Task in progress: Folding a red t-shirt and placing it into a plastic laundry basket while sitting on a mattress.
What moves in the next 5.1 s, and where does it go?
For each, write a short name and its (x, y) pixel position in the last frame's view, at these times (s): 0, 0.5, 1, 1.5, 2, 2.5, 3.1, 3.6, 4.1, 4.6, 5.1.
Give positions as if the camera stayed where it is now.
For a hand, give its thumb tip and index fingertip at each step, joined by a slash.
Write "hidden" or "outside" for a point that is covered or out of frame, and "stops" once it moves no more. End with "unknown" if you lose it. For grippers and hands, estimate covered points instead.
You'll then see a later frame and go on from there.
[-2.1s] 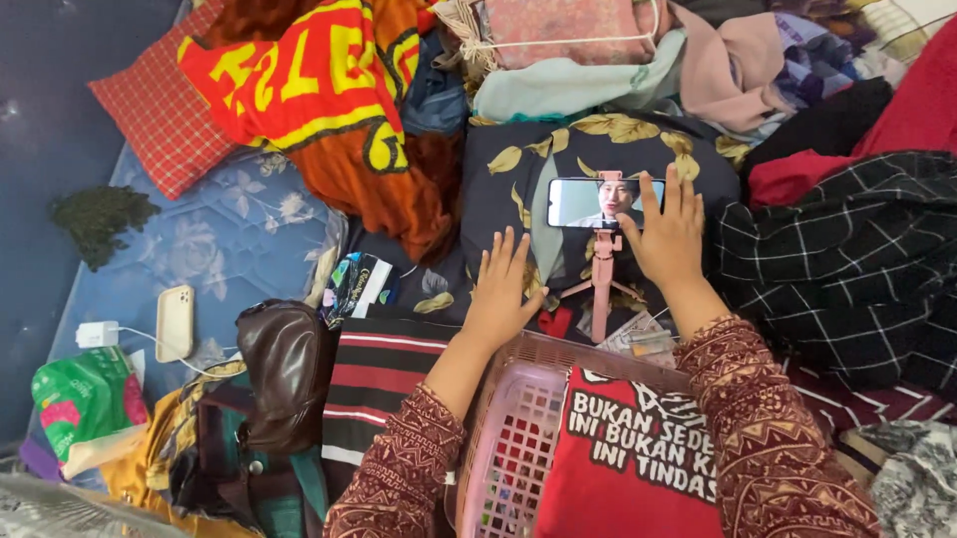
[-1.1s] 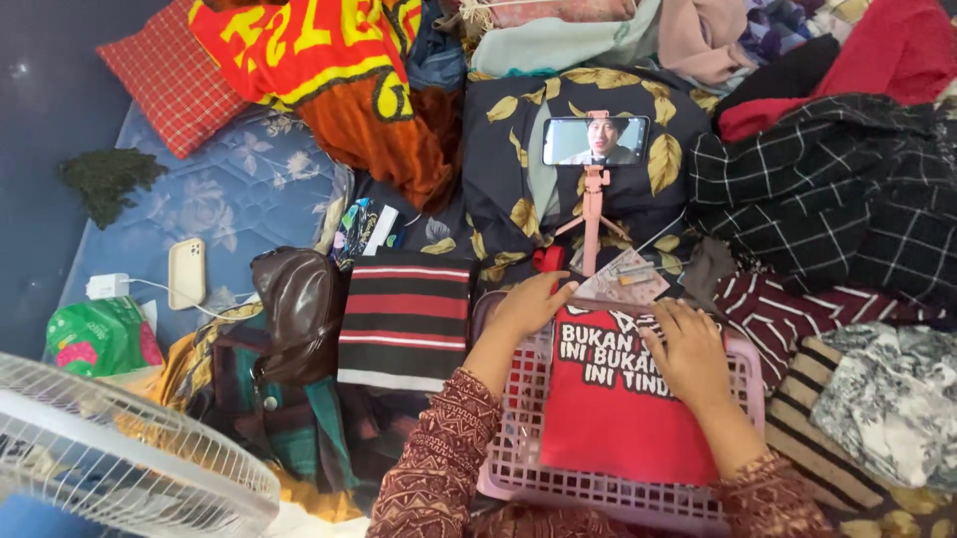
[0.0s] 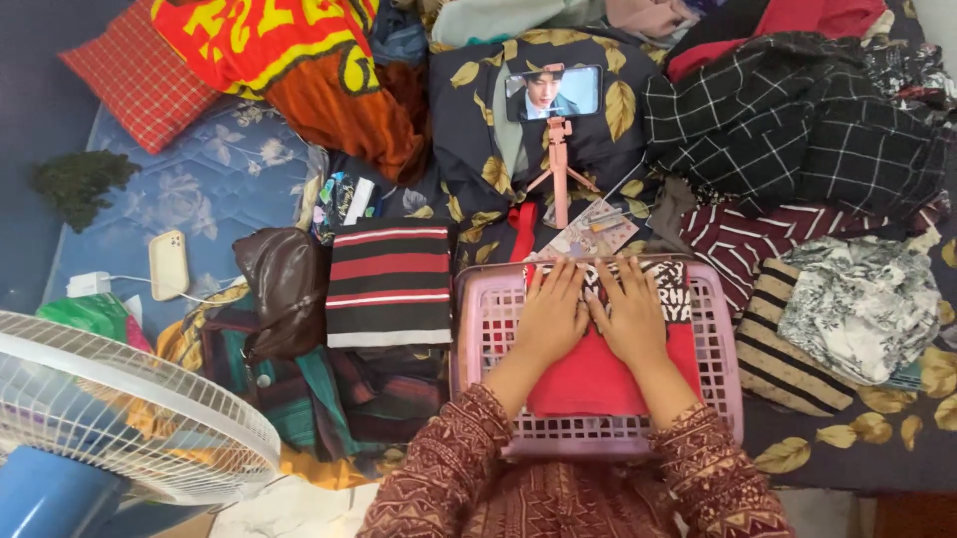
left hand: (583, 305)/(580, 264) (569, 309)/(558, 265) (543, 305)/(542, 272) (550, 322)/(544, 277) (560, 334)/(545, 282) (555, 350)/(546, 287) (564, 329)/(541, 282) (564, 358)/(556, 317) (580, 415)/(579, 352) (562, 425)/(582, 366) (561, 421)/(590, 372)
right hand: (589, 296)/(600, 260) (597, 286)/(616, 252) (612, 294)/(623, 262) (617, 326)/(628, 290) (556, 311)/(560, 274) (579, 327)/(576, 291) (615, 322)/(636, 282) (600, 334)/(611, 296) (588, 400)/(585, 350) (628, 411)/(607, 370) (646, 404)/(630, 373)

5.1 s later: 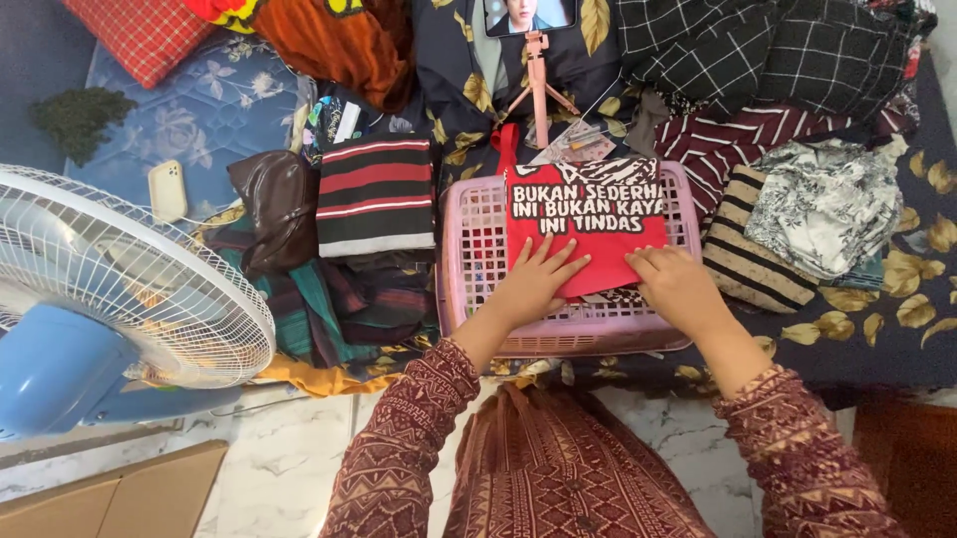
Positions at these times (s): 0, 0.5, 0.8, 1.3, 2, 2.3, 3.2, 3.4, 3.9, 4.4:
left hand: (563, 309)/(590, 255) (561, 299)/(581, 248) (562, 295)/(579, 249) (551, 282)/(577, 249) (553, 298)/(558, 260) (584, 260)/(586, 230) (550, 212)/(516, 175) (537, 210)/(492, 175) (533, 212)/(488, 177) (531, 216)/(489, 181)
right hand: (645, 284)/(629, 255) (580, 303)/(589, 258) (592, 289)/(588, 257) (587, 291)/(586, 256) (602, 300)/(576, 255) (589, 269)/(592, 264) (577, 203)/(605, 163) (581, 199)/(615, 158) (611, 188)/(635, 154) (637, 157)/(638, 151)

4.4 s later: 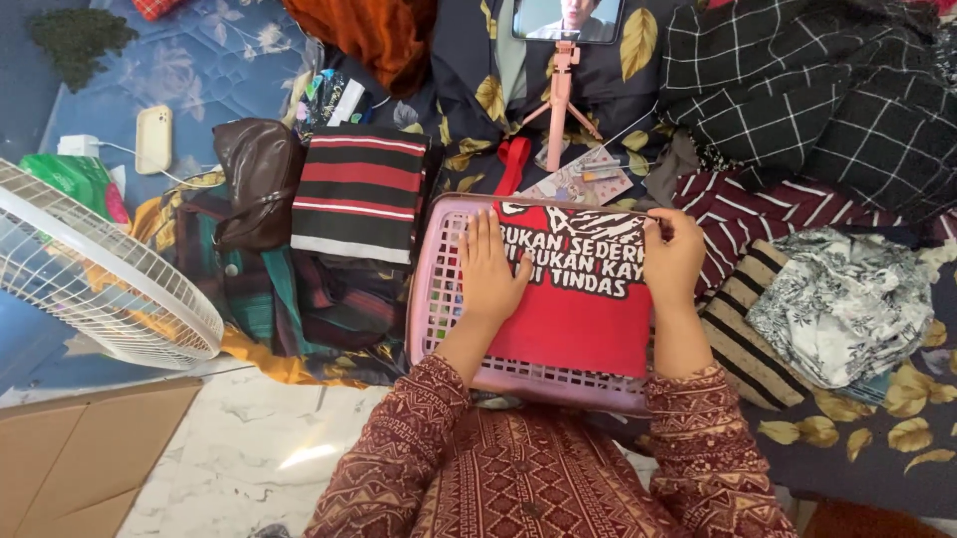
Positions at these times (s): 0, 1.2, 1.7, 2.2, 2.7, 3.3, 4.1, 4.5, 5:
red printed t-shirt: (568, 288) (568, 288) (568, 288) (568, 288) (568, 288) (568, 288) (640, 282) (570, 290) (562, 283)
left hand: (525, 256)/(488, 211) (571, 263)/(563, 215) (538, 240)/(513, 197) (544, 302)/(541, 256) (569, 327)/(566, 279) (566, 378)/(593, 327) (574, 288)/(597, 215) (490, 270)/(492, 247) (489, 304)/(483, 260)
right hand: (650, 220)/(653, 214) (580, 237)/(591, 205) (590, 223)/(636, 195) (573, 294)/(596, 256) (593, 331)/(605, 298) (600, 342)/(606, 311) (675, 333)/(700, 275) (633, 303)/(643, 261) (570, 274)/(589, 242)

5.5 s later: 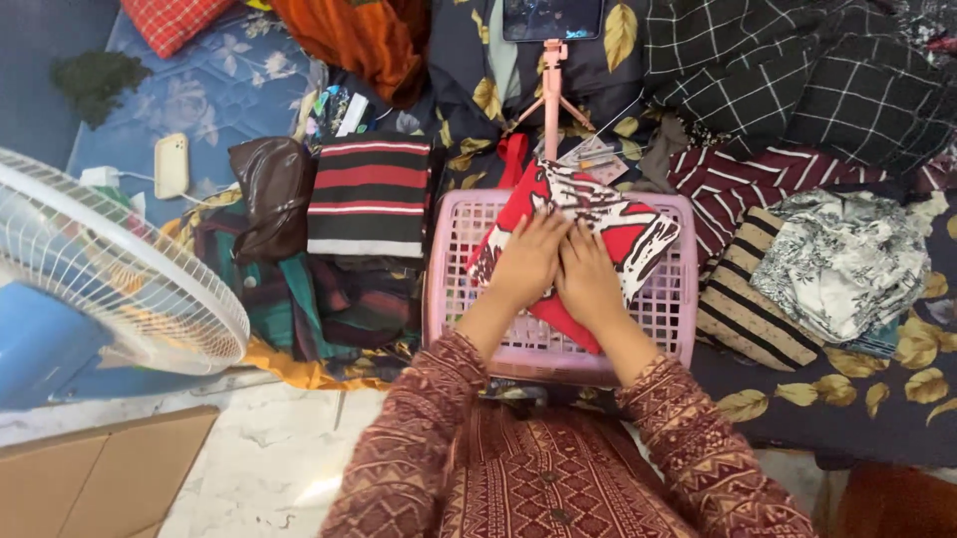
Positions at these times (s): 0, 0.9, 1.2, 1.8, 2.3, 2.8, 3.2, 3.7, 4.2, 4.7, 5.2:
left hand: (556, 253)/(565, 220) (591, 209)/(591, 166) (565, 173)/(546, 149) (566, 157)/(556, 157) (568, 153)/(559, 130) (575, 204)/(551, 159) (585, 250)/(583, 207) (524, 244)/(507, 211) (499, 255)/(483, 243) (544, 207)/(552, 209) (476, 217)/(495, 215)
right hand: (553, 263)/(562, 227) (596, 204)/(621, 171) (636, 205)/(674, 183) (644, 209)/(681, 188) (641, 212)/(678, 191) (637, 234)/(690, 201) (599, 235)/(606, 201) (622, 247)/(643, 208) (572, 270)/(591, 233) (569, 289)/(585, 226) (638, 239)/(632, 184)

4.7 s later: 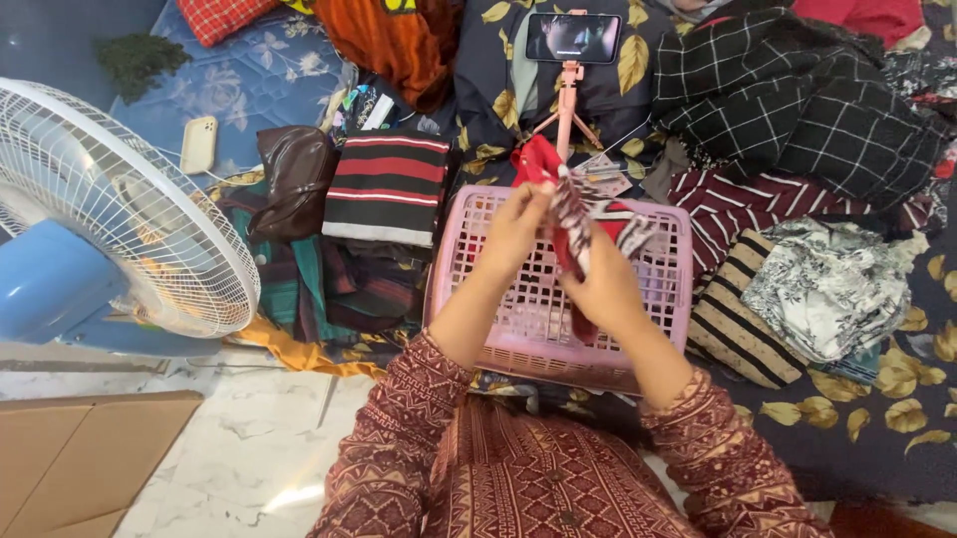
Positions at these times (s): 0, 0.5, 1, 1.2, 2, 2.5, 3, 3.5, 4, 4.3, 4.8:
red printed t-shirt: (580, 232) (575, 241) (573, 264) (571, 267) (571, 265) (582, 266) stops
left hand: (547, 195)/(554, 199) (482, 205)/(499, 208) (502, 207)/(497, 189) (500, 194)/(511, 193) (514, 196)/(501, 193) (550, 237)/(549, 198) (551, 235)/(539, 195) (549, 231)/(517, 192) (564, 251)/(549, 214) (558, 260)/(544, 222) (557, 263)/(541, 225)
right hand: (563, 274)/(583, 215) (631, 232)/(630, 184) (612, 229)/(639, 224) (609, 233)/(630, 225) (609, 216)/(637, 193) (560, 234)/(577, 192) (551, 233)/(573, 195) (592, 208)/(631, 182) (610, 241)/(629, 209) (614, 240)/(635, 208) (615, 240)/(637, 210)

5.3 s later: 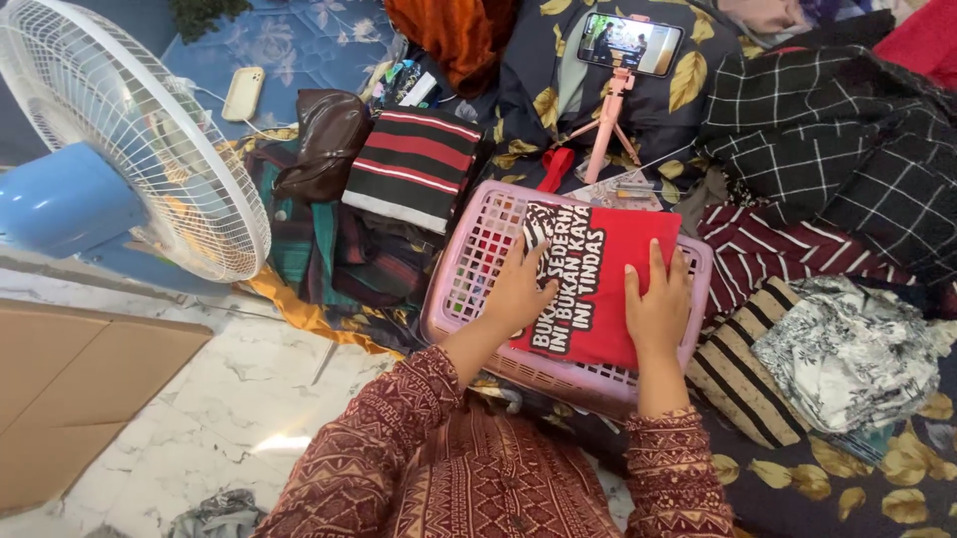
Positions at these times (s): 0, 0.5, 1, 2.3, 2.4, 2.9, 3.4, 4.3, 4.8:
red printed t-shirt: (594, 285) (554, 270) (544, 268) stops
left hand: (556, 282)/(544, 238) (503, 249)/(508, 217) (579, 300)/(577, 252) (520, 211)/(510, 175) (522, 211)/(513, 175) (626, 284)/(637, 256) (548, 267)/(547, 236) (607, 271)/(609, 230) (564, 244)/(566, 207)
right hand: (629, 268)/(656, 240) (636, 270)/(655, 245) (636, 278)/(659, 250) (644, 282)/(658, 256) (645, 283)/(657, 257) (644, 284)/(658, 256) (645, 284)/(655, 257) (641, 287)/(655, 260) (651, 271)/(671, 258)

